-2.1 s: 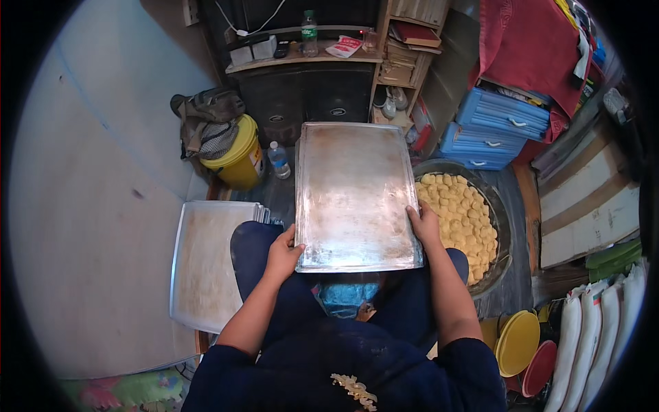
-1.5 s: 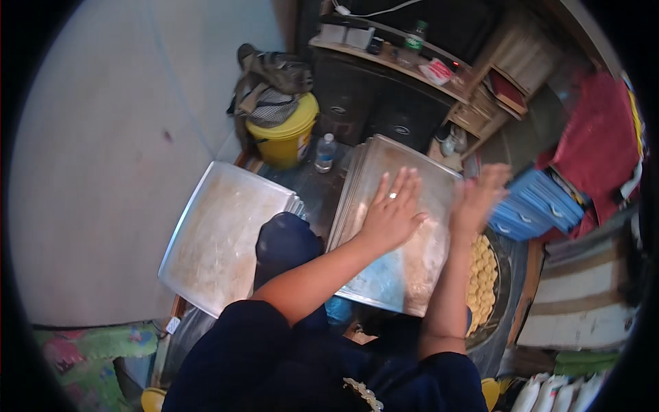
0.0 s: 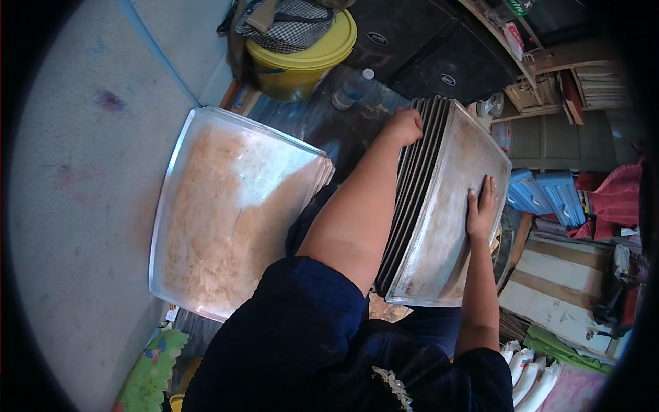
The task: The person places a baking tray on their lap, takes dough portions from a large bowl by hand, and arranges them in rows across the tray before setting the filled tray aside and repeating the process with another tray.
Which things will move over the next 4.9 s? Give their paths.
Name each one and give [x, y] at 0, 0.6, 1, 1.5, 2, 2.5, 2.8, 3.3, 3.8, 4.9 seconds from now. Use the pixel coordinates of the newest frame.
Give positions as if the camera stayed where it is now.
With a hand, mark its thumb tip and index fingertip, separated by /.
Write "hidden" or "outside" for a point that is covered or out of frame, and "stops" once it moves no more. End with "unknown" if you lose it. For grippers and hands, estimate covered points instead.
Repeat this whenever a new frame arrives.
large bunch of dough portions: hidden hidden hidden [439, 279] [433, 270] [461, 263] [528, 273] [474, 225] [485, 239] [485, 239]
left hand: [422, 132]/[418, 126] [430, 131]/[435, 123] [449, 137]/[452, 105] [428, 297]/[430, 277] [418, 275]/[433, 249] [449, 259]/[454, 248] [518, 264]/[527, 254] [443, 213]/[455, 180] [453, 175]/[467, 162] [455, 136]/[457, 125]

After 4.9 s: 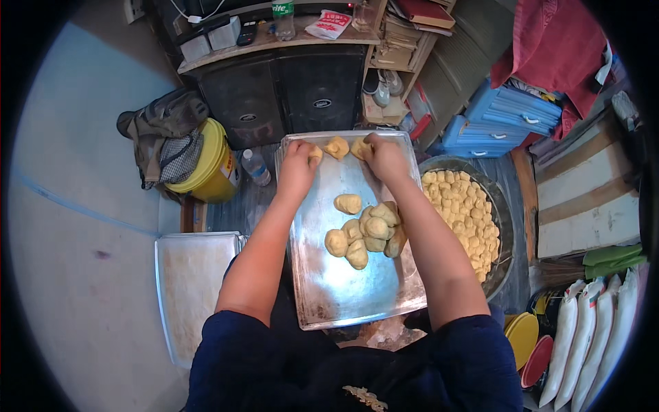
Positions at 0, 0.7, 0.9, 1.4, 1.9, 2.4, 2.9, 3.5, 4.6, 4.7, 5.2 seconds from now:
large bunch of dough portions: [364, 229] [364, 229] [364, 229] [364, 229] [364, 229] [370, 234] [370, 236] [373, 234] [373, 244] [369, 253] [369, 256]
left hand: [315, 158]/[313, 146] [336, 174]/[341, 159] [336, 174]/[337, 160] [316, 164]/[312, 147] [311, 159]/[313, 143] [336, 202]/[334, 184] [317, 189]/[317, 176] [346, 193]/[355, 177] [353, 256]/[355, 241] [349, 261]/[350, 249] [335, 220]/[332, 208]
right hand: [363, 147]/[368, 137] [387, 153]/[389, 134] [381, 155]/[381, 135] [357, 153]/[358, 135] [345, 154]/[340, 136] [379, 209]/[375, 202] [367, 200]/[367, 183] [374, 198]/[372, 187] [387, 229]/[392, 211] [382, 236]/[385, 219] [368, 229]/[364, 205]

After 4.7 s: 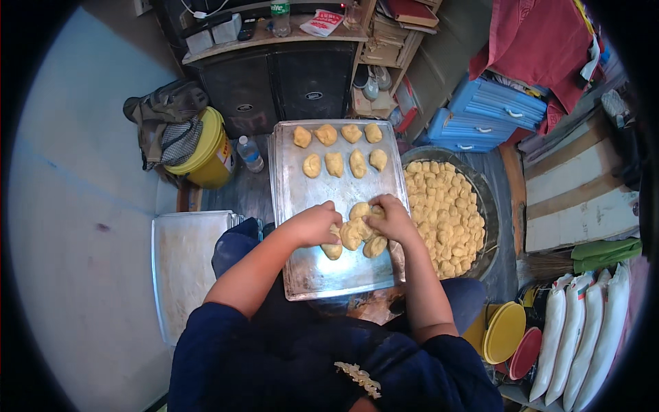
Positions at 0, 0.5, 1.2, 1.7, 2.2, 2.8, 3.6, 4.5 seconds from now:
left hand: [335, 237]/[336, 226] [322, 197]/[320, 187] [338, 200]/[342, 185] [346, 200]/[339, 187] [320, 239]/[323, 221] [347, 238]/[349, 221] [364, 239]/[363, 219] [419, 279]/[424, 265]
right hand: [366, 214]/[370, 199] [352, 206]/[349, 184] [375, 210]/[381, 189] [377, 195]/[384, 177] [351, 241]/[349, 223] [378, 235]/[380, 214] [387, 223]/[396, 205] [413, 244]/[417, 231]

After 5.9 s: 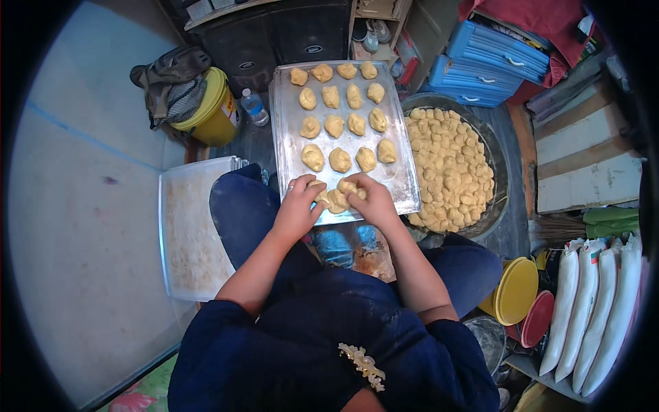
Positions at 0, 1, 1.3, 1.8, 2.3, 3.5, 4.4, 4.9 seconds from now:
small bunch of dough portions: [337, 197] [354, 189] stops
left hand: [319, 202]/[323, 184] [371, 198]/[374, 186] [365, 166]/[372, 152] [341, 163]/[345, 148] [350, 206]/[349, 192] [320, 154]/[317, 134] [318, 205]/[320, 190] [372, 199]/[374, 182]
right hand: [346, 192]/[348, 179] [394, 187]/[389, 172] [387, 157]/[392, 139] [383, 160]/[391, 144] [388, 197]/[385, 182] [357, 131]/[351, 118] [364, 197]/[357, 183] [386, 193]/[385, 178]

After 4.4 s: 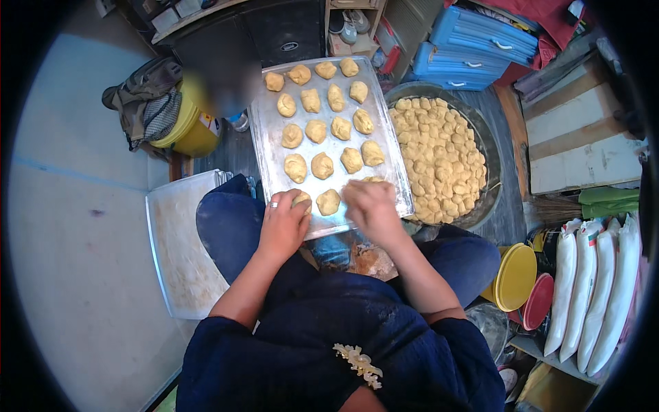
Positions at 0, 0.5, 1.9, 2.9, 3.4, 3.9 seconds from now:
scratched metal baking tray: [192, 245] [192, 245] [192, 245] [202, 245] [174, 268] [145, 184]
left hand: [307, 216]/[308, 201] [363, 203]/[363, 185] [294, 116]/[293, 95] [200, 300]/[196, 303] [159, 319]/[152, 315] [157, 288]/[134, 273]
right hand: [354, 204]/[346, 191] [376, 196]/[374, 180] [358, 102]/[352, 80] [215, 291]/[196, 272] [209, 280]/[195, 264] [237, 162]/[230, 154]

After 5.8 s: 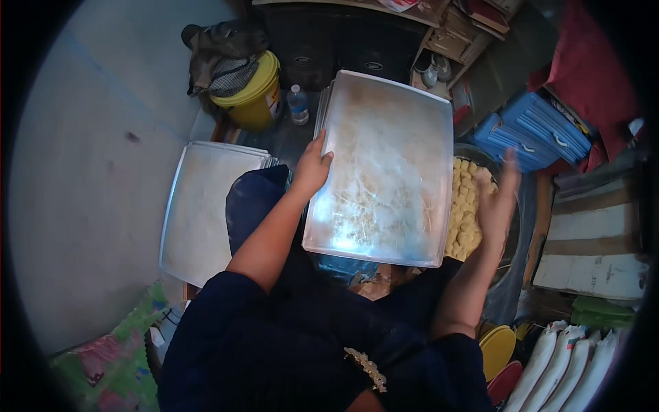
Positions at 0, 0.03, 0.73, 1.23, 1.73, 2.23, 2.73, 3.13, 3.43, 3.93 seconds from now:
left hand: [332, 151]/[323, 125] [331, 152]/[321, 127] [325, 121]/[323, 122] [343, 121]/[347, 122] [356, 117]/[354, 118] [356, 113]/[356, 110] [347, 85]/[342, 68] [440, 326]/[454, 311] [429, 275]/[433, 259] [437, 259]/[461, 239]
right hand: [473, 180]/[496, 163] [497, 168]/[527, 150] [380, 133]/[402, 111] [397, 133]/[412, 110] [399, 133]/[412, 111] [394, 134]/[409, 112] [406, 144]/[430, 117] [479, 246]/[493, 248] [456, 262]/[480, 260] [445, 262]/[472, 252]

